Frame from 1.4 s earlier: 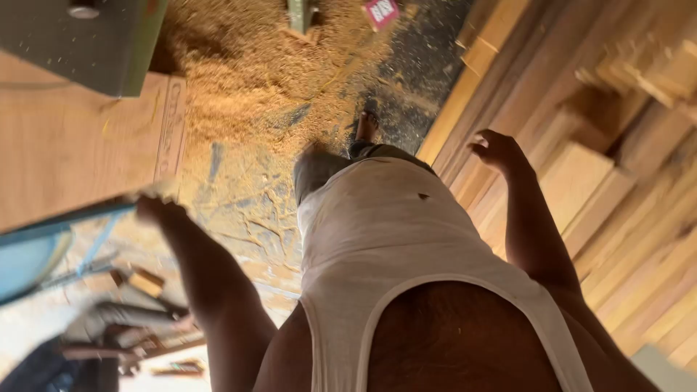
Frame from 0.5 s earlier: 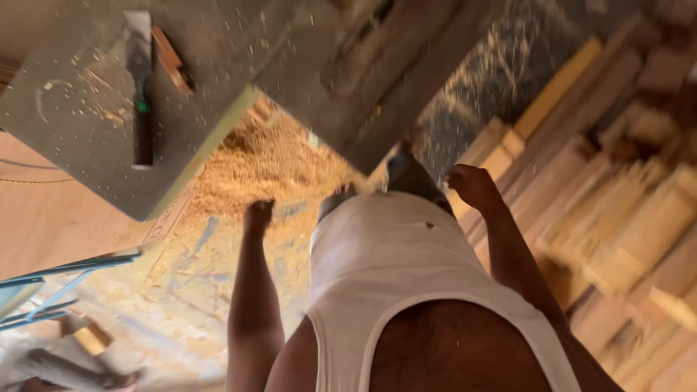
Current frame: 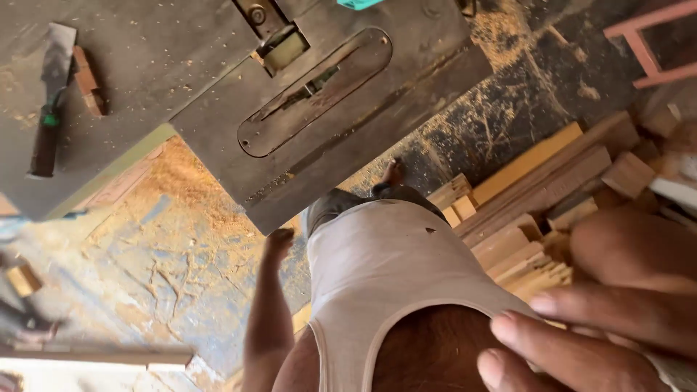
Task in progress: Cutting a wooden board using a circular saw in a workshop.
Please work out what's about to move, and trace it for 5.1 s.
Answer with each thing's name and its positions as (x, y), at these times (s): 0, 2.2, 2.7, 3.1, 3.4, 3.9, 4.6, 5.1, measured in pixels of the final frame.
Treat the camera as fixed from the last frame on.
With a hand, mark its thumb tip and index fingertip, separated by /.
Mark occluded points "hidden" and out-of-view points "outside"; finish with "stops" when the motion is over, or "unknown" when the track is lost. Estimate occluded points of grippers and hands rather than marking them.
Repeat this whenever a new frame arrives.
green circular saw with plywood base: (359, 3) (359, 3) outside outside outside outside outside outside
left hand: (292, 230)/(292, 236) (370, 189)/(364, 196) (432, 182)/(434, 190) (464, 108)/(449, 113) outside outside outside (487, 25)/outside

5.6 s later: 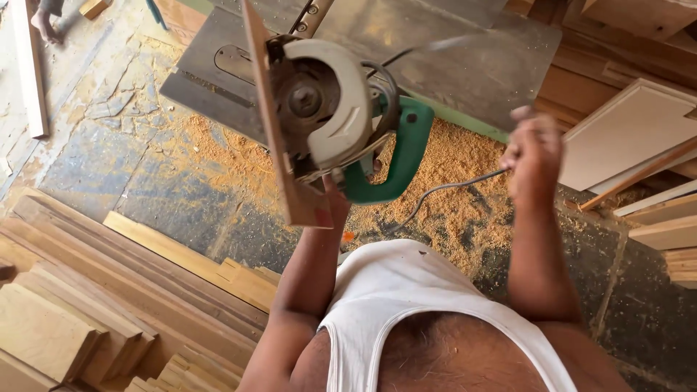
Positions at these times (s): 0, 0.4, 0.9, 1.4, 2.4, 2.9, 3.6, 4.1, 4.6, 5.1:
green circular saw with plywood base: (338, 120) (348, 114) (393, 129) (362, 158) (360, 154) (351, 146) (348, 141) (357, 143) (311, 135) (356, 153)
black power cord with orange plug: (457, 184) (404, 106) (413, 103) (393, 129) (373, 98) (522, 181) (428, 218) (446, 235) (526, 271) (464, 236)
left hand: (320, 139)/(345, 131) (324, 142)/(347, 145) (330, 136)/(352, 131) (330, 153)/(356, 159) (315, 176)/(336, 175) (311, 166)/(330, 162) (302, 175)/(318, 166) (304, 173)/(317, 158) (320, 151)/(329, 131) (347, 146)/(351, 141)
right hand: (542, 121)/(529, 116) (398, 193)/(389, 162) (430, 141)/(434, 142) (398, 182)/(393, 199) (480, 244)/(466, 244) (594, 233)/(586, 223) (490, 207)/(468, 168) (508, 248)/(500, 207) (560, 263)/(558, 249) (413, 159)/(407, 136)

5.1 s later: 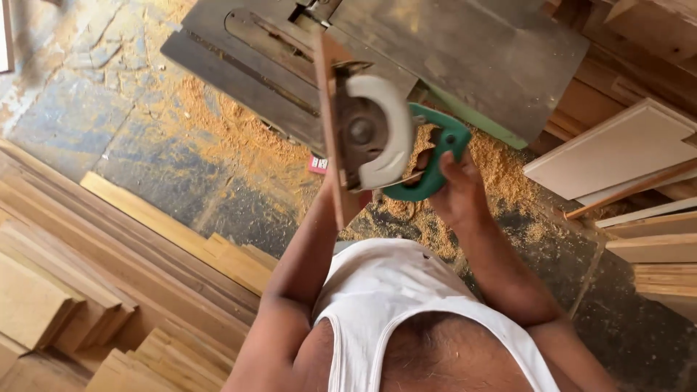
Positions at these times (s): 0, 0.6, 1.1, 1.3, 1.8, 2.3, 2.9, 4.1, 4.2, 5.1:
green circular saw with plywood base: (381, 136) (462, 62) (486, 16) (480, 3) outside (475, 49) hidden hidden hidden hidden
black power cord with orange plug: (470, 230) (389, 169) (443, 122) (412, 145) (369, 169) (376, 220) (355, 260) (326, 194) (329, 188) (353, 183)
left hand: (361, 126)/(364, 120) (410, 74)/(402, 71) (459, 155)/(453, 162) (393, 219)/(394, 215) (305, 269)/(302, 265) (363, 228)/(355, 225) (234, 242)/(227, 256) (341, 291)/(330, 299) (336, 284)/(324, 293) (325, 271)/(319, 281)
right hand: (441, 150)/(433, 123) (476, 110)/(467, 107) (497, 64)/(496, 63) (494, 49)/(488, 50) (508, 36)/(487, 33) (387, 226)/(387, 218) (664, 197)/(652, 194) (325, 179)/(327, 180) (326, 168)/(326, 165) (338, 147)/(336, 147)

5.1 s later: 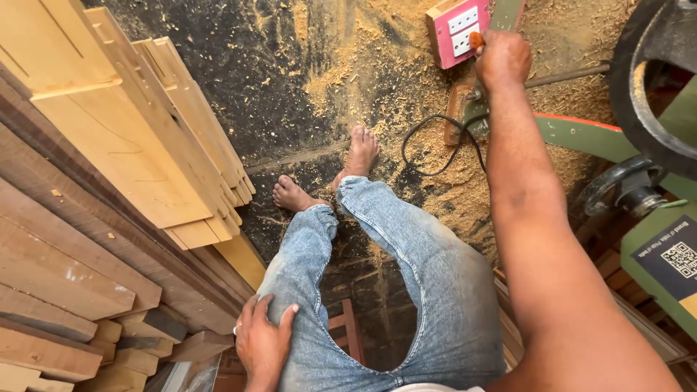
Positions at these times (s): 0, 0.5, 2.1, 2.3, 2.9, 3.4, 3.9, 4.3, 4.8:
black power cord with orange plug: (430, 136) outside stops
right hand: (486, 53)/(482, 45) (434, 66)/(444, 66) (303, 387)/(310, 314) (197, 320)/(209, 232) unknown

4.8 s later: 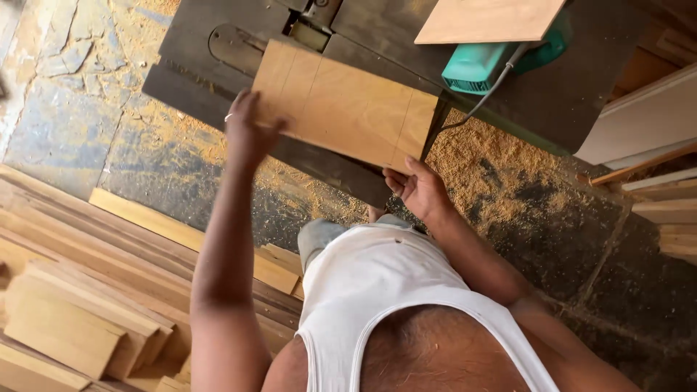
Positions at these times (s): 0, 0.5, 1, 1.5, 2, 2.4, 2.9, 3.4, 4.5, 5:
light wooden board with pencil lines: (344, 107) (344, 72) (369, 118) stops
left hand: (286, 121)/(257, 92) (326, 125)/(332, 76) (364, 151)/(370, 104) (417, 288)/(435, 276) (457, 238)/(456, 228) (500, 338)/(501, 329) (377, 246)/(383, 239) (408, 229)/(399, 215) unknown
right hand: (411, 157)/(398, 156) (390, 155)/(402, 165) (384, 279)/(395, 278) (423, 355)/(427, 355) (325, 343)/(315, 343) (306, 251)/(293, 243) (294, 336)/(287, 334) (439, 368)/(432, 365) outside unknown

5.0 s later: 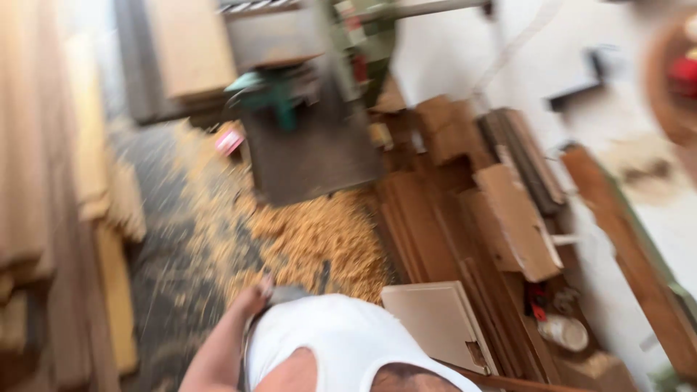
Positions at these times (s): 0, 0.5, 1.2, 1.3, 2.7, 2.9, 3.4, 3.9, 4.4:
green circular saw with plywood base: (272, 89) (272, 89) (272, 89) (272, 89) outside outside (188, 41) (220, 57) (245, 46)
left hand: (272, 284)/(274, 279) (262, 248)/(262, 244) (161, 194)/(164, 180) (163, 190)/(167, 178) (51, 13)/(68, 27) (53, 5)/(65, 17) (151, 77)/(183, 89) (176, 90)/(214, 104) (197, 90)/(216, 91)

